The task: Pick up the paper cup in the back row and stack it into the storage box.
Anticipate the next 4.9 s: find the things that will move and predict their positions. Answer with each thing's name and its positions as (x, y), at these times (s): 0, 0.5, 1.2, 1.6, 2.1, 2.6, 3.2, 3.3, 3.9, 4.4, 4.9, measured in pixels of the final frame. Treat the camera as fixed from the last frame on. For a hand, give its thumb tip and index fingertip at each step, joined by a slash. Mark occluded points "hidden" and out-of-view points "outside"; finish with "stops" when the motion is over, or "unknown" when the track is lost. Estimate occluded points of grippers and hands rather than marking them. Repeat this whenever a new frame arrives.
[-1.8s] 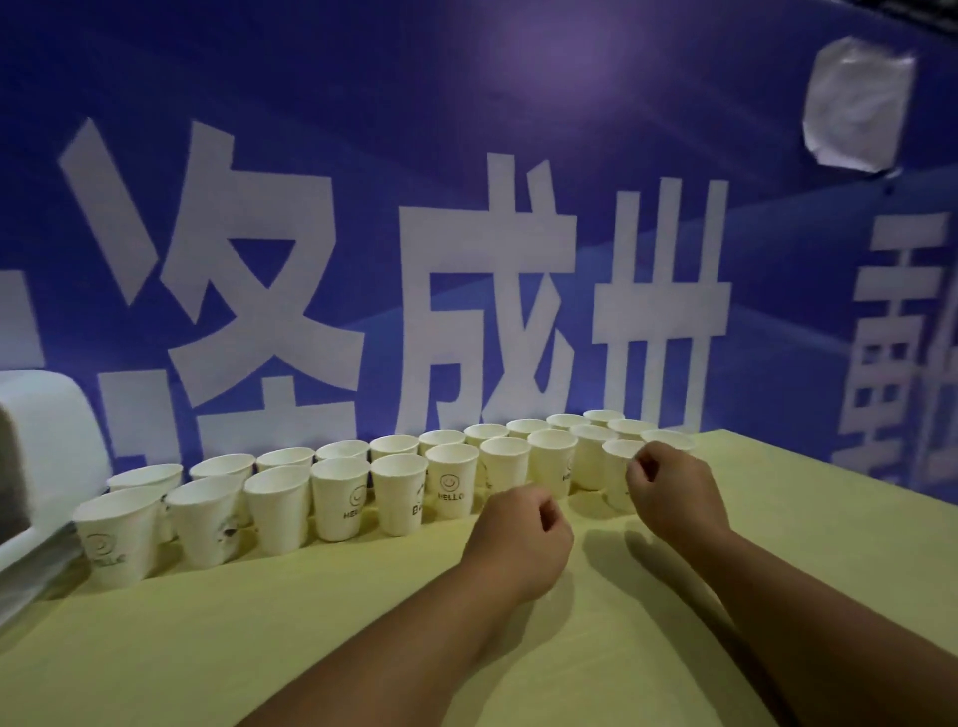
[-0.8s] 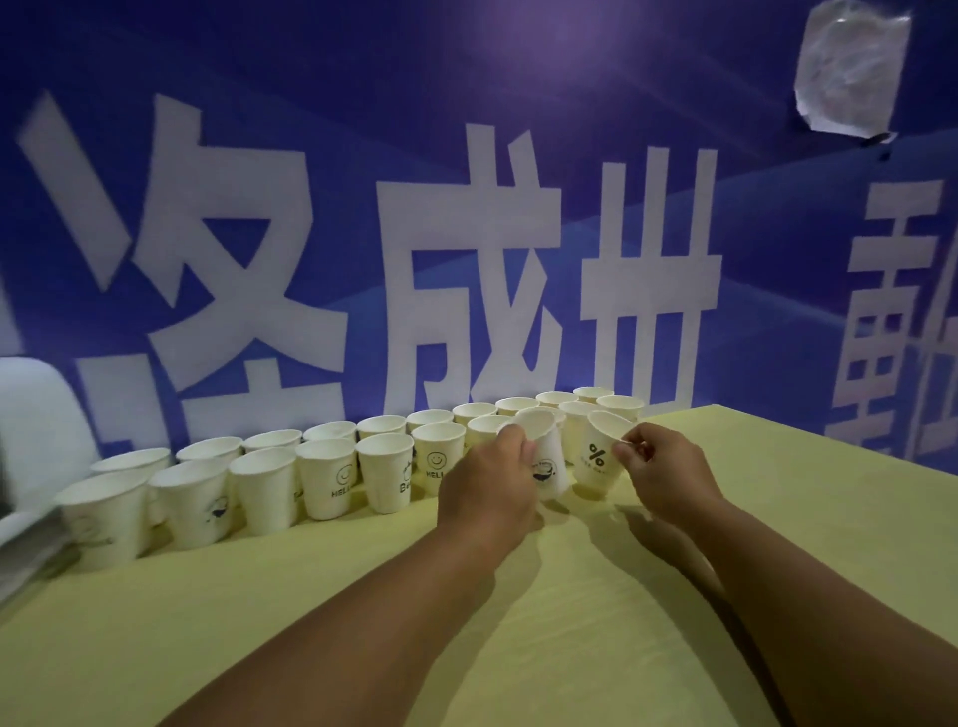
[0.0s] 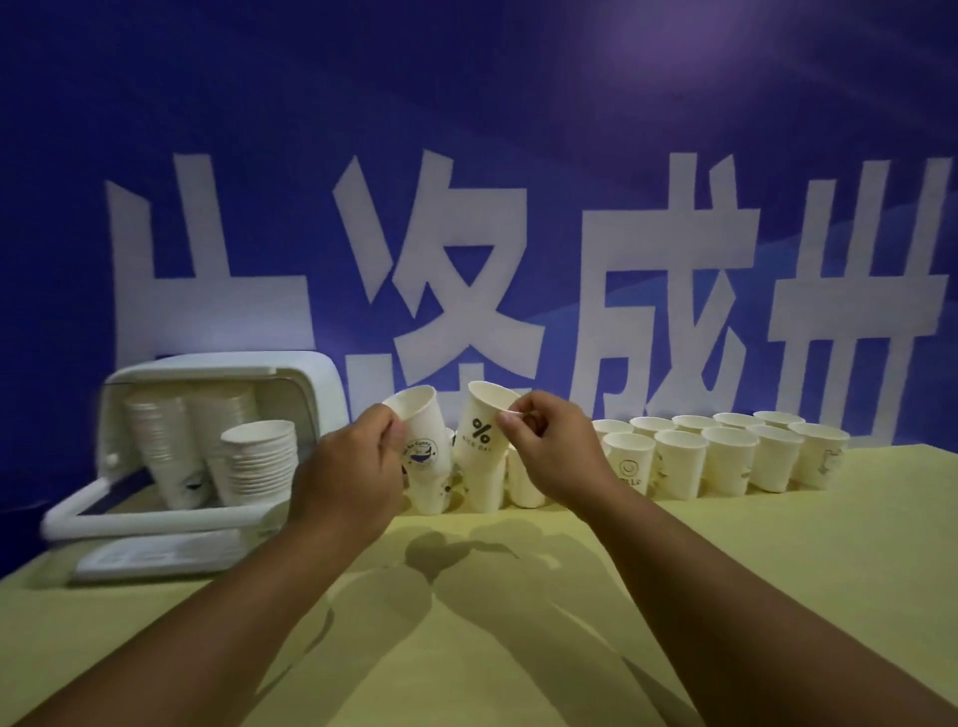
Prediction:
white paper cup with whale logo: (421, 435) (239, 394) (263, 432) hidden hidden hidden hidden hidden hidden hidden hidden
white paper cup with percent sign: (486, 424) (324, 358) (302, 353) (264, 405) (256, 429) (253, 427) (253, 427) (253, 427) hidden hidden hidden
white paper cup with HELLO smiley: (430, 490) (430, 490) (430, 490) (430, 490) (430, 490) (430, 490) (430, 490) (363, 478) (306, 390) (222, 407) hidden
white paper cup with dark logo: (482, 484) (482, 484) (482, 484) (482, 484) (482, 484) (482, 484) (482, 484) (414, 470) (383, 384) (307, 350) (248, 390)
left hand: (398, 418)/(390, 446) (210, 402)/(215, 425) (279, 441)/(259, 440) (281, 460)/(210, 385) (232, 429)/(222, 408) (287, 432)/(287, 449) (369, 495)/(373, 470) (367, 487)/(371, 484) (284, 383)/(293, 391) (214, 405)/(217, 407) (203, 422)/(200, 388)
right hand: (500, 411)/(503, 417) (341, 349)/(342, 356) (321, 359)/(320, 354) (270, 406)/(277, 403) (269, 450)/(268, 420) (335, 428)/(333, 433) (417, 470)/(420, 462) (414, 464)/(416, 468) (390, 379)/(393, 376) (330, 350)/(329, 348) (273, 382)/(269, 390)

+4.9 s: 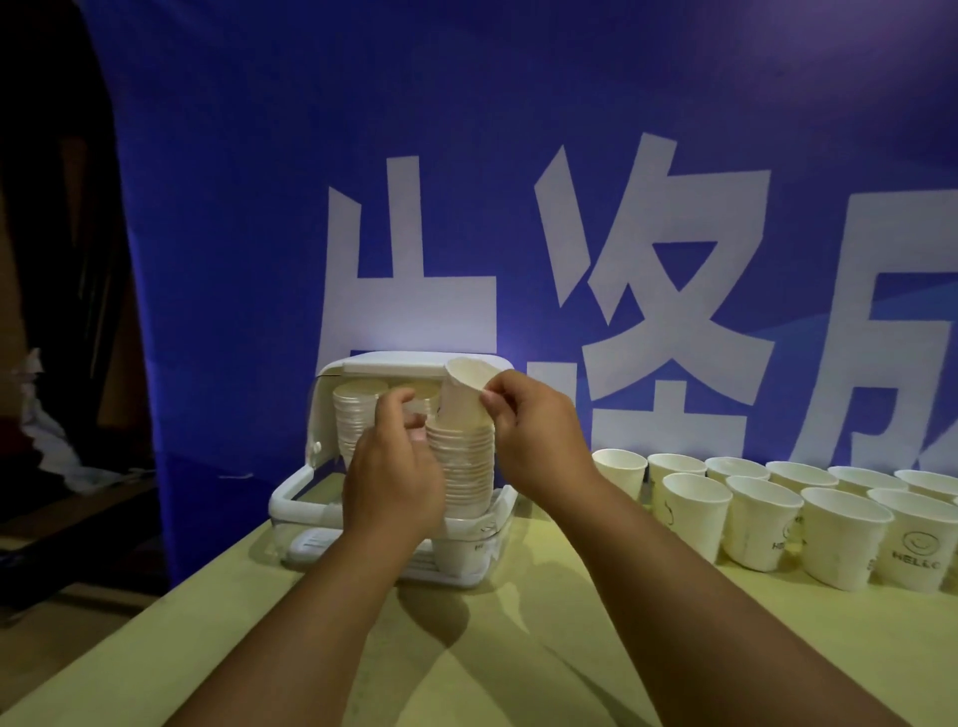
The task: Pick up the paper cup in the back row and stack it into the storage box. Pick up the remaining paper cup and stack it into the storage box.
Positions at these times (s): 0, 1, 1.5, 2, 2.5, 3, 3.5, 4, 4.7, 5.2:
white paper cup with dark logo: (467, 394) (458, 423) (459, 422) (464, 404) hidden hidden hidden hidden hidden hidden
white paper cup: (696, 516) (696, 516) (696, 516) (696, 516) (696, 516) (696, 516) (695, 521) (506, 442) (466, 515) (463, 539)
white paper cup with HELLO smiley: (760, 522) (760, 522) (760, 522) (760, 522) (760, 522) (760, 522) (760, 514) (599, 440) (481, 437) (463, 493)
stack of nested white paper cups: (463, 490) (462, 490) (461, 469) (465, 440) stops
left hand: (416, 423)/(416, 388) (431, 415)/(432, 428) (440, 428)/(428, 438) (448, 452)/(455, 465) (552, 480)/(546, 505) (705, 549)/(700, 474) (682, 503)/(679, 518) (481, 430)/(481, 459) (447, 487)/(449, 510) (442, 466)/(435, 452)
right hand: (488, 388)/(482, 396) (473, 409)/(478, 430) (471, 443)/(481, 435) (479, 464)/(476, 447) (618, 482)/(611, 488) (784, 551)/(781, 483) (780, 510)/(767, 517) (622, 437)/(617, 443) (505, 439)/(500, 439) (474, 466)/(479, 449)

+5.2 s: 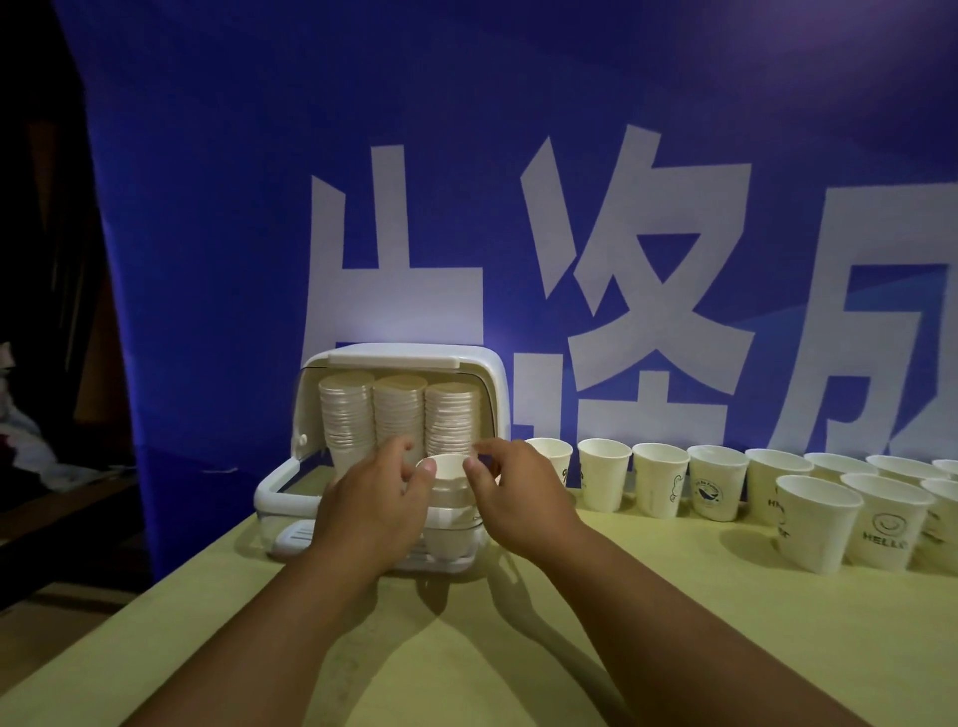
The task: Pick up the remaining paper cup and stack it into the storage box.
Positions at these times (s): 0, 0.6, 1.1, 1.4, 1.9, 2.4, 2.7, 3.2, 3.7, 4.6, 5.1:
white paper cup with black lettering: (816, 522) (816, 522) (816, 522) (816, 522) (814, 530) (688, 507) (566, 465) (450, 435) (450, 480) hidden hidden
white paper cup with HELLO smiley: (886, 522) (886, 522) (886, 522) (886, 522) (879, 520) (755, 500) (639, 460) (526, 406) (481, 409) (452, 462) (451, 471)
left hand: (429, 456)/(422, 442) (465, 458)/(456, 482) (681, 504)/(674, 530) (803, 542)/(801, 485) (811, 516)/(802, 532) (681, 479)/(676, 497) (550, 443)/(543, 469) (424, 422)/(422, 445) (435, 463)/(439, 457) (423, 439)/(423, 437) (438, 448)/(433, 458)
right hand: (462, 456)/(466, 439) (520, 468)/(519, 469) (783, 524)/(778, 526) (885, 534)/(887, 494) (901, 526)/(896, 523) (768, 491)/(766, 477) (654, 446)/(658, 445) (549, 392)/(552, 400) (502, 414)/(500, 414) (467, 453)/(464, 439) (494, 462)/(496, 454)

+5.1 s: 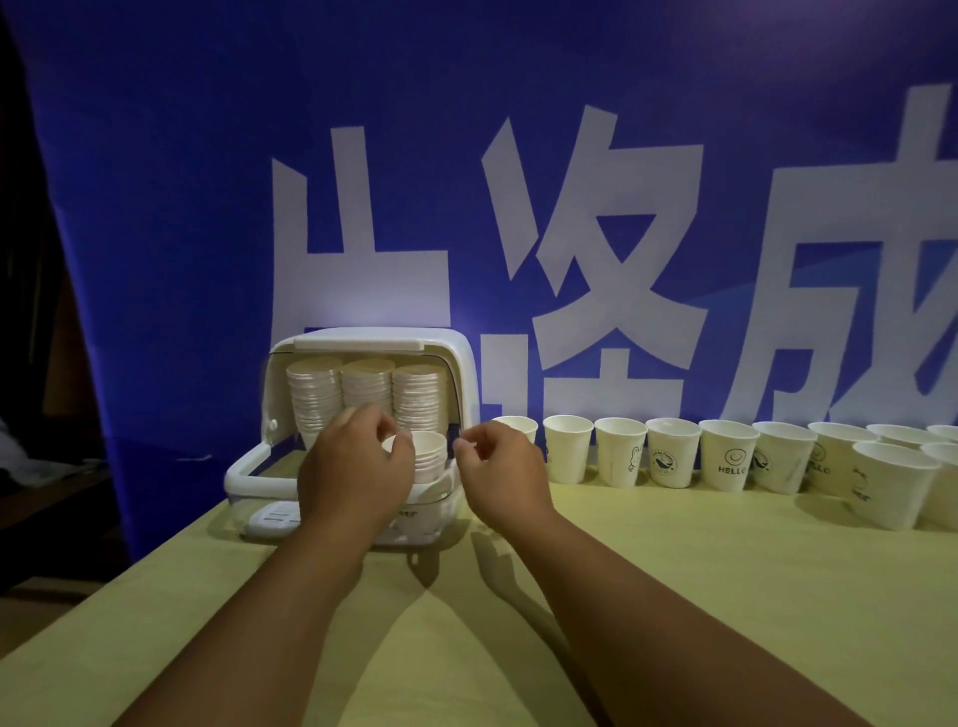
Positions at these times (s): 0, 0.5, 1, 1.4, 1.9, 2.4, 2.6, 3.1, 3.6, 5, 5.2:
white paper cup with small print: (892, 484) (892, 484) (892, 484) (892, 484) (811, 490) (624, 458) (547, 438) (411, 393) (421, 441) hidden hidden
white paper cup with small print: (943, 486) (943, 486) (943, 486) (943, 486) (879, 492) (695, 449) (621, 436) (489, 367) (466, 382) hidden (415, 443)
left hand: (401, 428)/(397, 437) (611, 448)/(605, 474) (872, 506)/(865, 486) (900, 507)/(899, 460) (809, 463)/(802, 480) (610, 427)/(606, 446) (528, 412)/(524, 431) (378, 390)/(385, 397) (404, 433)/(412, 446) (462, 439)/(459, 469) (553, 466)/(540, 493)
right hand: (457, 439)/(459, 432) (689, 464)/(682, 473) (957, 506)/outside outside (925, 498)/(922, 487) (734, 436)/(741, 437) (651, 418)/(657, 421) (516, 355)/(514, 356) (489, 371)/(485, 373) (499, 439)/(493, 438) (596, 460)/(590, 465)

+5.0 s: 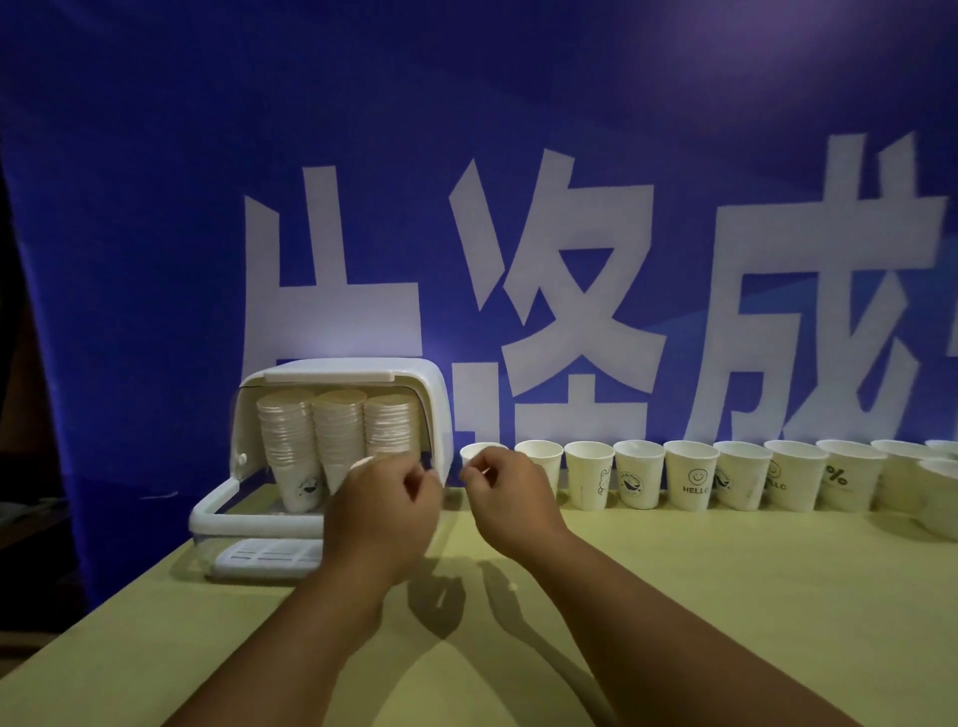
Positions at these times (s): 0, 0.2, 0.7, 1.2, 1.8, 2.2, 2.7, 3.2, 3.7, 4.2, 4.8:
white paper cup with whale logo: (942, 498) (942, 498) (942, 498) (942, 498) (943, 497) (866, 504) (651, 479) (455, 448) (377, 450) hidden hidden
white paper cup with cartoon drawing: outside outside outside outside outside (948, 481) (727, 453) (524, 416) (435, 393) (386, 439) (385, 464)
left hand: (431, 469)/(428, 500) (520, 493)/(507, 521) (788, 515)/(780, 540) outside/(940, 471) outside (894, 476)/(880, 495) (663, 462)/(649, 475) (437, 437)/(430, 460) (351, 446)/(351, 462) (360, 451)/(347, 410) (363, 455)/(360, 454)
right hand: (467, 467)/(463, 466) (562, 485)/(556, 491) (867, 514)/(860, 517) outside outside outside/(957, 471) (733, 445)/(738, 445) (537, 404)/(543, 422) (458, 389)/(453, 396) (397, 444)/(396, 442) (399, 464)/(405, 438)

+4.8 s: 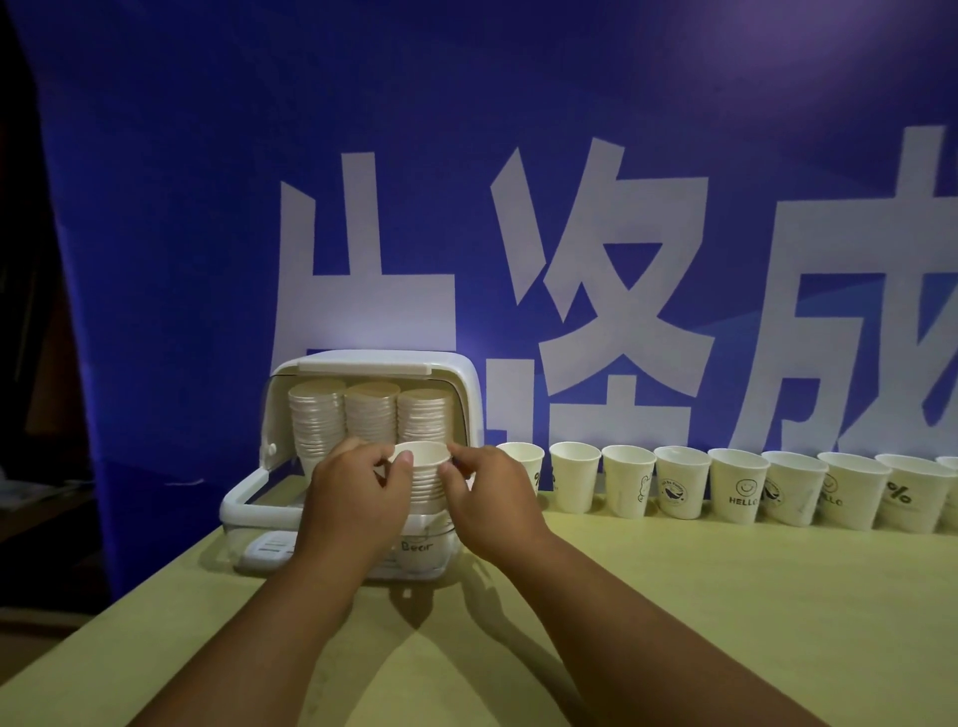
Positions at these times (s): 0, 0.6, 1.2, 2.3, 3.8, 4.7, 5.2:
white paper cup with percent sign: (521, 466) (521, 466) (522, 465) (416, 436) hidden hidden hidden
white paper cup with percent sign: (575, 475) (574, 474) (572, 472) (481, 376) (418, 451) stops
white paper cup with cartoon animal: (627, 480) (627, 480) (627, 480) (627, 480) (627, 480) (624, 486) (548, 445)
white paper cup with whale logo: (681, 481) (681, 481) (681, 481) (681, 481) (681, 481) (682, 481) (616, 435)
left hand: (401, 450)/(395, 448) (515, 456)/(518, 456) (535, 494)/(528, 467) (390, 433)/(398, 446) (520, 451)/(511, 480) (622, 472)/(614, 474) (535, 424)/(530, 439)
right hand: (437, 461)/(442, 434) (537, 453)/(535, 460) (584, 476)/(578, 467) (509, 369)/(505, 370) (549, 470)/(549, 476) (697, 481)/(695, 481) (638, 430)/(641, 433)

